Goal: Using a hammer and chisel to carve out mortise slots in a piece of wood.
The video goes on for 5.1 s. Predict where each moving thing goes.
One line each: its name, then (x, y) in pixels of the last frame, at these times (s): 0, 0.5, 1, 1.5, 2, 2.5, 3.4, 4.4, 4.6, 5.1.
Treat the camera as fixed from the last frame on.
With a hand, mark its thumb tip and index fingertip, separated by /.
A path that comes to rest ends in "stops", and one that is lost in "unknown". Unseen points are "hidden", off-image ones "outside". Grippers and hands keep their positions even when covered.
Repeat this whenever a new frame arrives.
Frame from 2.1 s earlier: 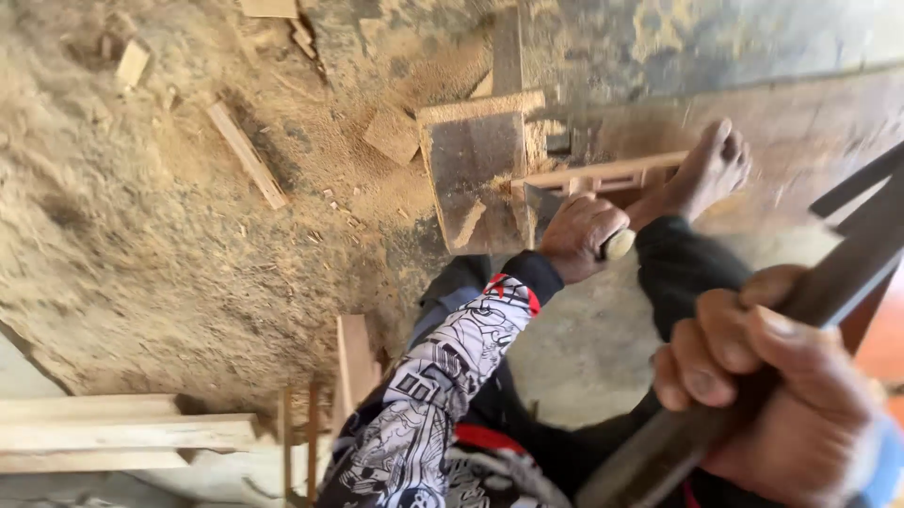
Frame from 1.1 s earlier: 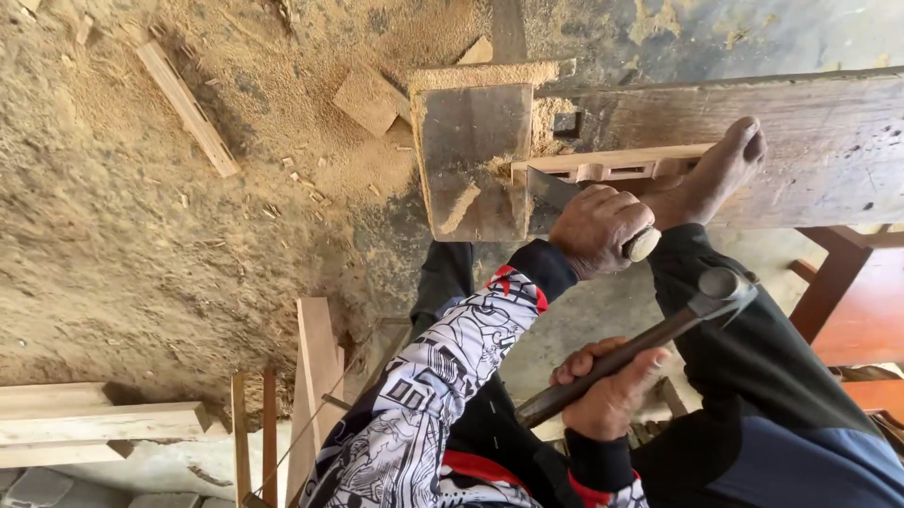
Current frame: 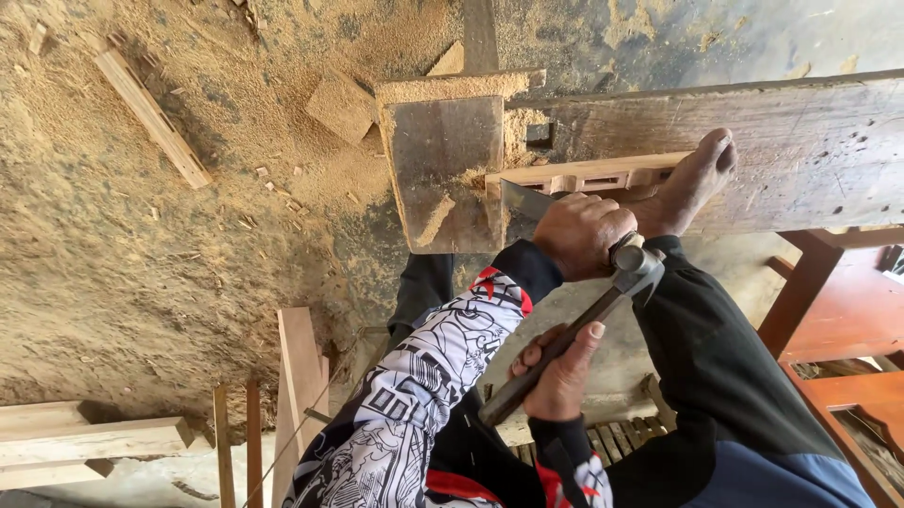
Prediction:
claw hammer: (579, 325) (582, 319) (726, 389) (578, 326) (591, 321) (621, 328) (641, 332) (596, 329) (616, 343) (611, 328)
wooden-handled chisel: (558, 217) (555, 215) (557, 212) (554, 211) (553, 209) (549, 207) (546, 200) (517, 211) (536, 233) (545, 212)
left hand: (632, 245)/(620, 234) (636, 235)/(618, 227) (628, 235)/(613, 228) (625, 242)/(615, 228) (622, 235)/(612, 226) (632, 227)/(614, 217) (625, 214)/(611, 208) (591, 215)/(586, 204) (607, 251)/(596, 245) (606, 235)/(598, 232)
right hand: (614, 339)/(562, 343) (612, 333)/(563, 343) (735, 429)/(644, 392) (605, 333)/(549, 344) (627, 325)/(570, 336) (658, 336)/(590, 343) (643, 329)/(581, 336) (626, 322)/(564, 336) (641, 351)/(570, 349) (632, 342)/(565, 338)

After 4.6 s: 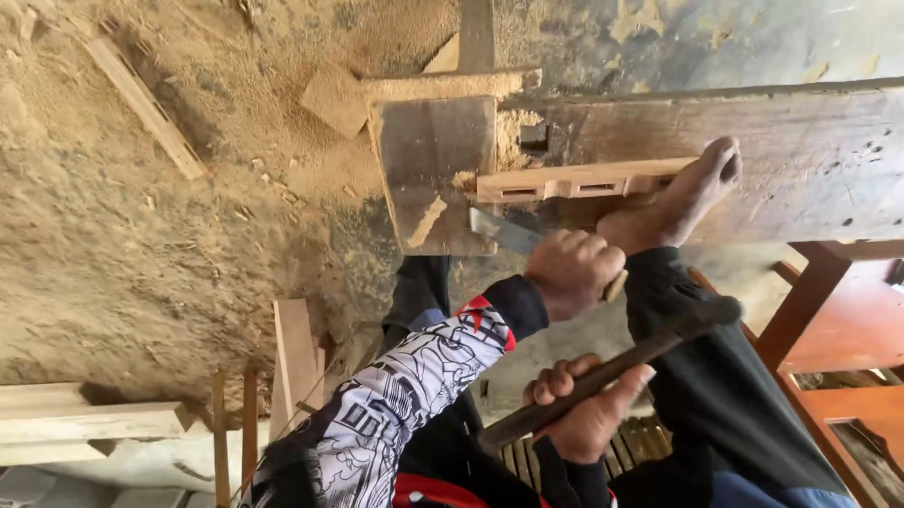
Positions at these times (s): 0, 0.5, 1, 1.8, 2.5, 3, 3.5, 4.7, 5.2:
claw hammer: (624, 364) (619, 347) (626, 347) (560, 320) (564, 310) (582, 324) (556, 305) (601, 341) (600, 347)
wooden-handled chisel: (542, 250) (551, 227) (550, 223) (541, 212) (537, 209) (534, 213) (527, 204) (524, 229) (525, 229)
left hand: (615, 269)/(603, 263) (613, 252)/(605, 248) (613, 256)/(599, 246) (602, 252)/(592, 239) (602, 243)/(592, 231) (597, 236)/(589, 226) (599, 224)/(585, 218) (584, 257)/(572, 253) (583, 267)/(571, 256)
right hand: (651, 373)/(578, 369) (640, 362)/(572, 357) (643, 365)/(574, 356) (582, 331)/(534, 339) (598, 320)/(549, 331) (622, 324)/(566, 331) (597, 313)/(546, 329) (621, 355)/(557, 349) (616, 365)/(555, 357)

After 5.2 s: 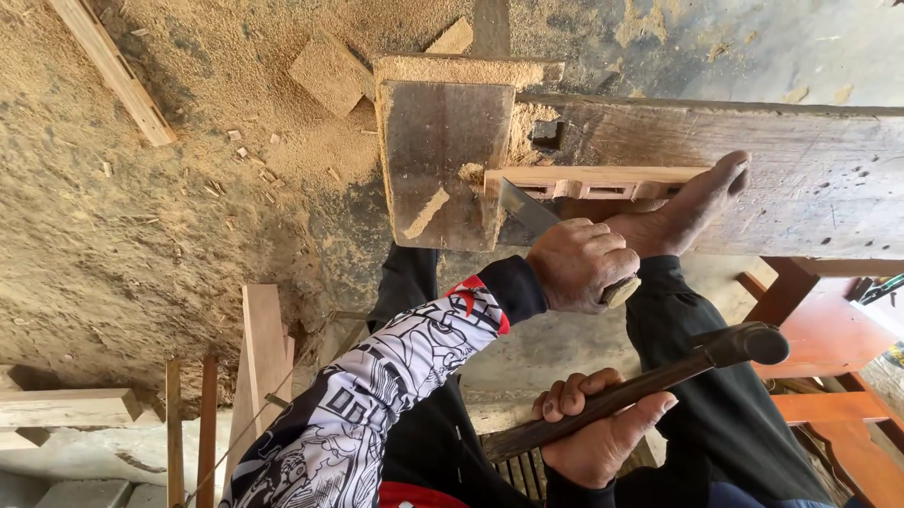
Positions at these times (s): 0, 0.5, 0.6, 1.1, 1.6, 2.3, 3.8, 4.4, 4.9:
claw hammer: (650, 384) (583, 358) (610, 379) (643, 390) (663, 400) (600, 365) (670, 376) (590, 327) (630, 364)
wooden-handled chisel: (559, 234) (556, 236) (554, 235) (552, 232) (555, 233) (552, 227) (540, 215) (527, 210) (505, 243)
left hand: (633, 284)/(619, 271) (613, 293)/(617, 272) (621, 284)/(615, 268) (620, 278)/(613, 265) (630, 269)/(617, 262) (621, 279)/(617, 260) (614, 250)/(607, 236) (604, 227)/(593, 219) (580, 269)/(568, 261)
right hand: (672, 408)/(592, 392) (606, 371)/(545, 376) (634, 395)/(566, 383) (653, 409)/(582, 380) (673, 427)/(596, 393) (622, 374)/(557, 370) (659, 372)/(585, 368) (636, 330)/(573, 349) (657, 381)/(583, 380)

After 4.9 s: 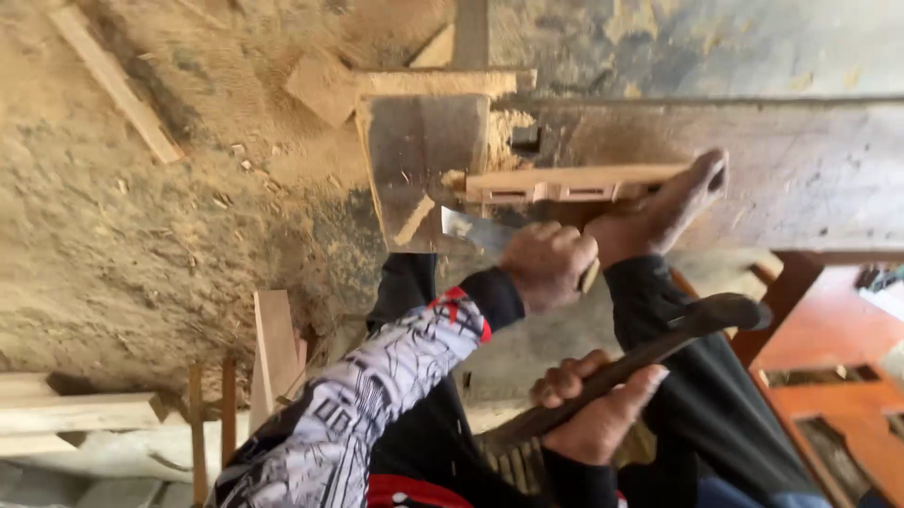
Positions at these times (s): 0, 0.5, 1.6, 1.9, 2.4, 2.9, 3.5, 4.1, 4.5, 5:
claw hammer: (636, 363) (665, 371) (625, 362) (631, 371) (614, 366) (593, 342) (591, 326) (600, 316) (595, 324) (579, 300)
wooden-handled chisel: (513, 244) (555, 239) (561, 222) (567, 216) (574, 215) (569, 210) (564, 206) (556, 201) (553, 198) (549, 187)
left hand: (587, 269)/(575, 262) (620, 277)/(610, 266) (629, 261)/(620, 248) (631, 263)/(626, 244) (632, 262)/(631, 242) (641, 265)/(636, 236) (639, 248)/(633, 227) (630, 234)/(625, 216) (628, 218)/(616, 208) (625, 208)/(613, 198)
right hand: (662, 379)/(589, 378) (688, 395)/(607, 377) (637, 380)/(576, 369) (642, 388)/(578, 373) (625, 381)/(571, 368) (617, 354)/(560, 359) (617, 340)/(561, 350) (631, 329)/(573, 338) (629, 316)/(569, 325) (619, 304)/(566, 321)

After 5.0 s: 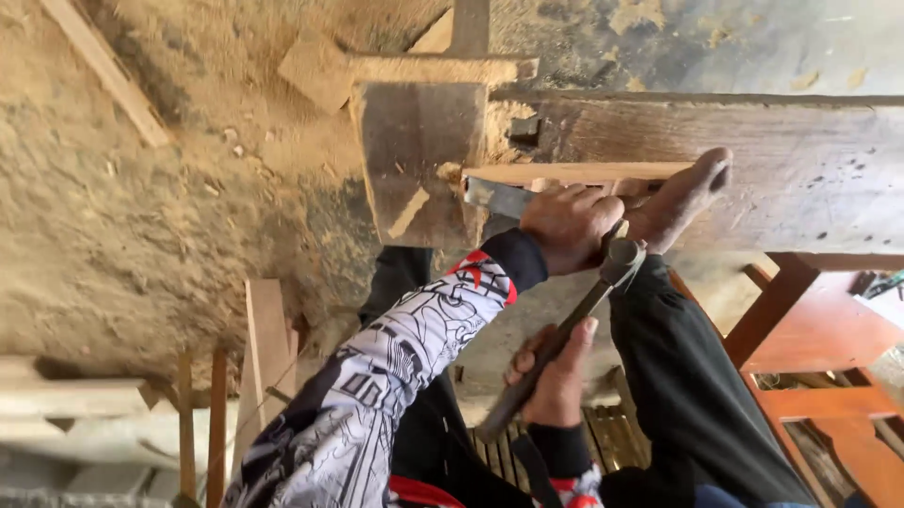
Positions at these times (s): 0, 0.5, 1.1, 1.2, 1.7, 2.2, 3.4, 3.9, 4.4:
claw hammer: (568, 329) (609, 364) (637, 380) (630, 380) (639, 378) (578, 346) (572, 341) (573, 332) (671, 386)
wooden-handled chisel: (534, 207) (537, 234) (545, 235) (545, 238) (546, 236) (546, 237) (529, 227) (516, 221) (394, 309)
left hand: (616, 231)/(603, 220) (610, 265)/(604, 248) (620, 276)/(607, 261) (621, 275)/(605, 264) (619, 276)/(605, 266) (605, 287)/(608, 266) (603, 255)/(596, 243) (597, 249)/(586, 236) (467, 331)/(463, 317)
right hand: (611, 334)/(554, 351) (633, 372)/(569, 370) (652, 403)/(580, 384) (638, 395)/(575, 374) (651, 404)/(588, 380) (605, 362)/(547, 363) (610, 347)/(554, 360) (618, 337)/(560, 358) (707, 406)/(624, 400)

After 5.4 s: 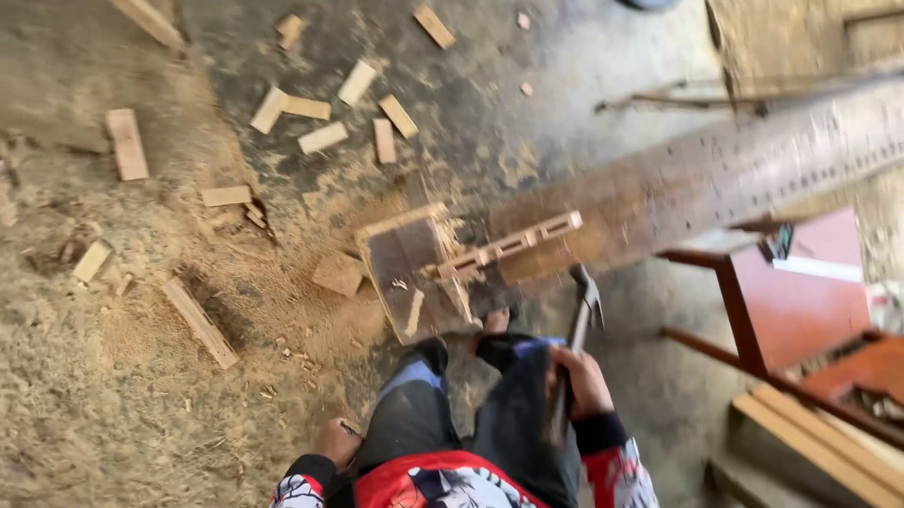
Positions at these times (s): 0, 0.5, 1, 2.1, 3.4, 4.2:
claw hammer: (576, 339) (607, 248) (621, 199) (626, 227) stops
wooden-handled chisel: (347, 428) hidden hidden (397, 443) (278, 424) (447, 457)
wooden rail with mortise slots: (510, 246) (510, 246) (510, 246) (535, 241) (514, 311) (466, 325)
left hand: (362, 433)/(357, 432) (375, 460)/(371, 469) (433, 463)/(430, 471) (412, 432)/(408, 434) (339, 405)/(284, 352) (507, 482)/(515, 465)
right hand: (556, 347)/(557, 364) (586, 267)/(593, 267) (610, 225)/(633, 220) (571, 238)/(572, 247) (616, 307)/(599, 315) (481, 264)/(467, 270)

